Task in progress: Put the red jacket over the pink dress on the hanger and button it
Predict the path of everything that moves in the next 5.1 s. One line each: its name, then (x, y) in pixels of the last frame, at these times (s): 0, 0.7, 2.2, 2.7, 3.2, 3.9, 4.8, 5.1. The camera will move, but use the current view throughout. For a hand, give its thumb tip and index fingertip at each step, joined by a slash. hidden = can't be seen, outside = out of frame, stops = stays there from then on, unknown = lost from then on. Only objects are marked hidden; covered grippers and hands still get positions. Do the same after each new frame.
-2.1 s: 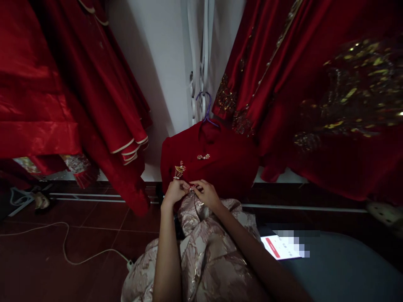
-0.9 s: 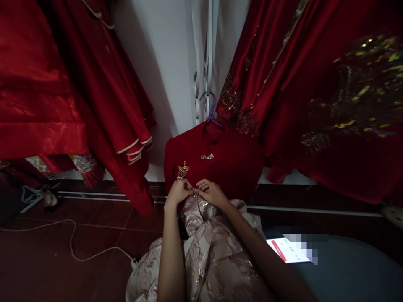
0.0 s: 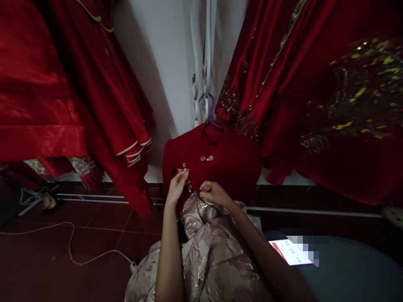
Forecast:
red jacket: (212, 165) (211, 166) (221, 163) (224, 164) (228, 160) (218, 147) (178, 189) (178, 189)
pink brocade dress: (205, 249) (205, 249) (205, 249) (205, 249) (205, 249) (205, 249) (217, 224) (215, 227)
left hand: (189, 176)/(188, 173) (186, 173)/(186, 171) (210, 157)/(210, 157) (202, 150)/(203, 139) (179, 145)/(175, 130) (169, 143)/(168, 144) (178, 140)/(175, 147) (174, 164)/(172, 170)

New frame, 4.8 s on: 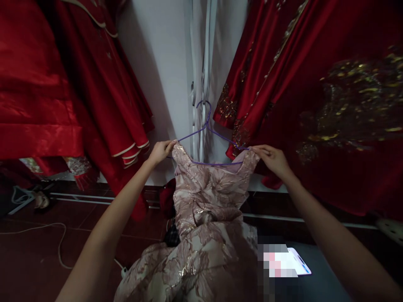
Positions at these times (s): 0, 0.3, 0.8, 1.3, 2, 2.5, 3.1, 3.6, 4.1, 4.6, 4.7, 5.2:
red jacket: (167, 196) (167, 196) (167, 196) (167, 196) (167, 196) (167, 196) (167, 196) (161, 186) (156, 177) (179, 176) (178, 180) (175, 176)
pink brocade dress: (203, 231) (203, 234) (208, 238) (204, 239) (207, 235) (206, 235) (205, 233) (208, 226) (204, 231) (208, 233) (207, 236) (207, 237)
left hand: (174, 144)/(172, 151) (170, 168)/(168, 174) (215, 176)/(212, 176) (209, 181)/(206, 181) (177, 160)/(177, 160) (159, 163)/(161, 163) (169, 146)/(175, 153) unknown
right hand: (255, 152)/(251, 151) (252, 175)/(249, 174) (252, 169)/(250, 170) (255, 156)/(252, 158) (241, 145)/(242, 144) (242, 144)/(243, 143) (238, 145)/(240, 145) (238, 145)/(240, 145) (237, 145)/(240, 146) (236, 149)/(239, 150) (238, 149)/(241, 150) (210, 145)/(213, 151)

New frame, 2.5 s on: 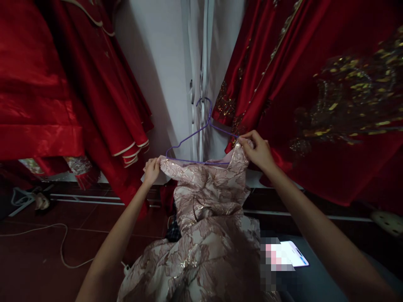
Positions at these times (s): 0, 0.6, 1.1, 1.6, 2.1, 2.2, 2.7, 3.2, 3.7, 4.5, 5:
red jacket: (167, 196) (167, 196) (163, 186) (157, 174) (181, 171) (180, 174) (176, 170) (172, 172) (174, 170) (210, 151) (211, 151)
left hand: (159, 161)/(162, 161) (169, 144)/(175, 152) unknown
right hand: (240, 140)/(241, 140) (237, 141)/(239, 142) (236, 142)/(239, 142) (236, 142)/(238, 143) (235, 145)/(237, 146) (236, 145)/(239, 146) (210, 142)/(212, 148) (199, 152)/(200, 153) unknown

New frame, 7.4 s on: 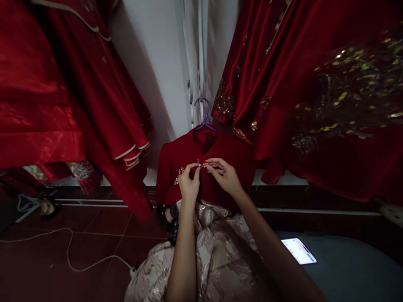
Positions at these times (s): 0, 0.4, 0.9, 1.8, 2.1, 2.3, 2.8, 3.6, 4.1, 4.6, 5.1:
left hand: (200, 169)/(200, 165) (202, 171)/(204, 167) (205, 172)/(206, 168) (204, 173)/(207, 167) (203, 184)/(203, 180) (203, 191)/(203, 190) (207, 177)/(212, 182) (198, 182)/(196, 181) (194, 182)/(194, 181) (186, 177)/(180, 170) (185, 176)/(181, 171)
right hand: (208, 168)/(207, 163) (208, 167)/(206, 162) (208, 169)/(206, 161) (209, 176)/(209, 163) (220, 199)/(223, 193) (218, 191)/(221, 192) (243, 196)/(244, 193) (204, 185)/(204, 180) (198, 184)/(200, 181) (204, 177)/(207, 177) (202, 180)/(200, 173)

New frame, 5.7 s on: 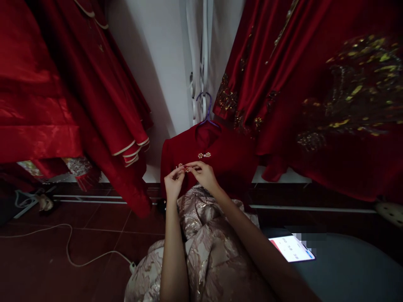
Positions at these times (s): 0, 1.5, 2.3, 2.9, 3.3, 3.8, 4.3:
left hand: (185, 172)/(184, 167) (182, 177)/(183, 170) (181, 186)/(176, 172) (183, 187)/(171, 169) (180, 188)/(177, 183) (192, 188)/(192, 180) (194, 188)/(195, 186)
right hand: (191, 168)/(187, 166) (198, 176)/(194, 173) (204, 191)/(205, 186) (208, 186)/(208, 185) (209, 183)/(209, 182) (205, 184)/(204, 177) (200, 186)/(200, 180)

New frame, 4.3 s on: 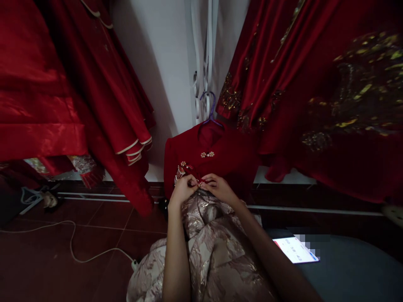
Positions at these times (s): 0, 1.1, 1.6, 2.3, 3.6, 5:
left hand: (196, 187)/(197, 186) (194, 185)/(195, 183) (201, 190)/(200, 184) (200, 188)/(200, 186) (188, 169)/(189, 167) (214, 158)/(212, 156)
right hand: (203, 185)/(202, 180) (209, 179)/(207, 176) (211, 181)/(210, 179) (206, 187)/(206, 185) (211, 197)/(211, 193) (222, 202)/(216, 200)

